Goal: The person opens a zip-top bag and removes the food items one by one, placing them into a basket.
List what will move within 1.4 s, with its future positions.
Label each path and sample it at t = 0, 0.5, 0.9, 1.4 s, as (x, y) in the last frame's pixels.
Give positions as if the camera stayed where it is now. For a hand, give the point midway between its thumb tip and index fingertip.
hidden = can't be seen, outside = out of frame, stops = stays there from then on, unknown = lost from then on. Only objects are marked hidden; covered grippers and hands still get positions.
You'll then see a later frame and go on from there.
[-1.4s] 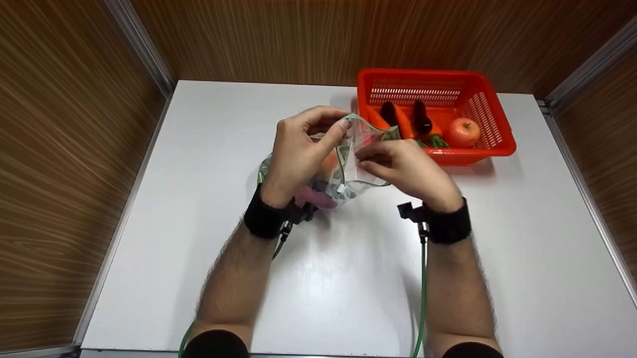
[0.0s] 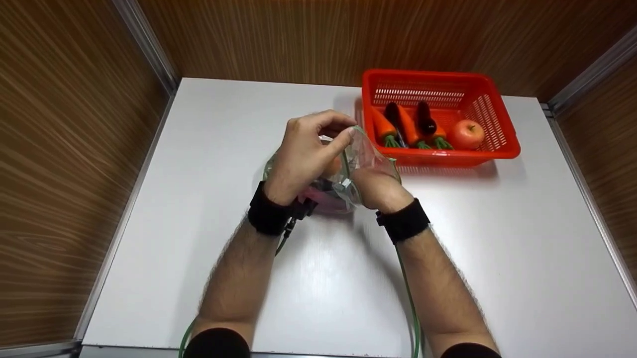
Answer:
dark purple eggplant: hidden hidden (337, 177) (356, 164)
right hand: (370, 191) (370, 177) (355, 174) (369, 158)

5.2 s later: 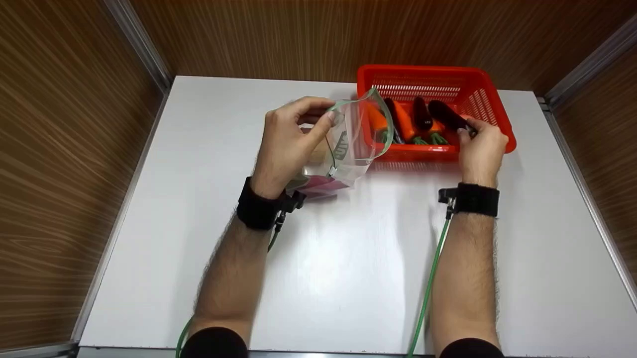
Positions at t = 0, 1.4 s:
dark purple eggplant: (450, 116) (438, 108)
right hand: (467, 123) (441, 105)

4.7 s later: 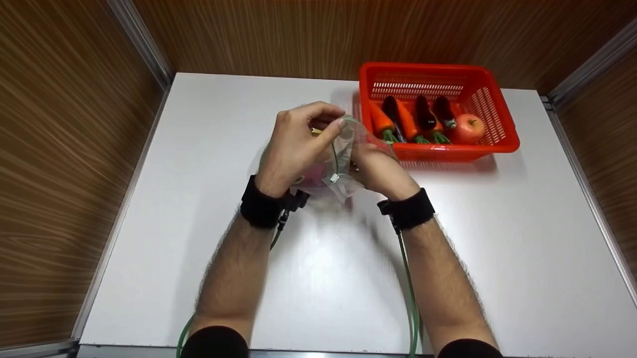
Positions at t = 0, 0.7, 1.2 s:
purple sweet potato: hidden (325, 162) (350, 149)

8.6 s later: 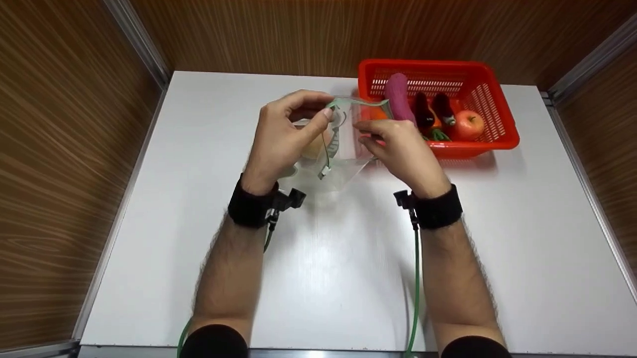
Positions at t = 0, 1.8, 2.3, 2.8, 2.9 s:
round yellow fruit: hidden (311, 175) (313, 170) (324, 150) (326, 146)

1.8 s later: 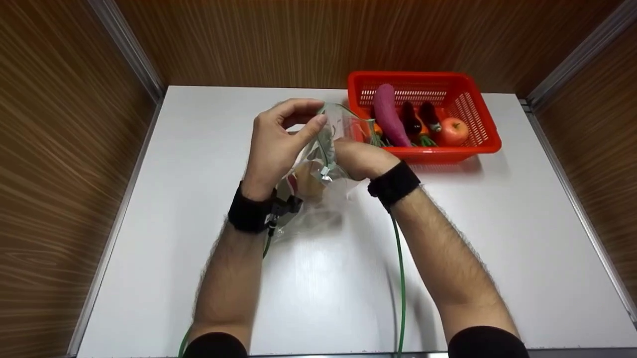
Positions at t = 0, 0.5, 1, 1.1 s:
round yellow fruit: (307, 181) (307, 177) (317, 158) (320, 154)

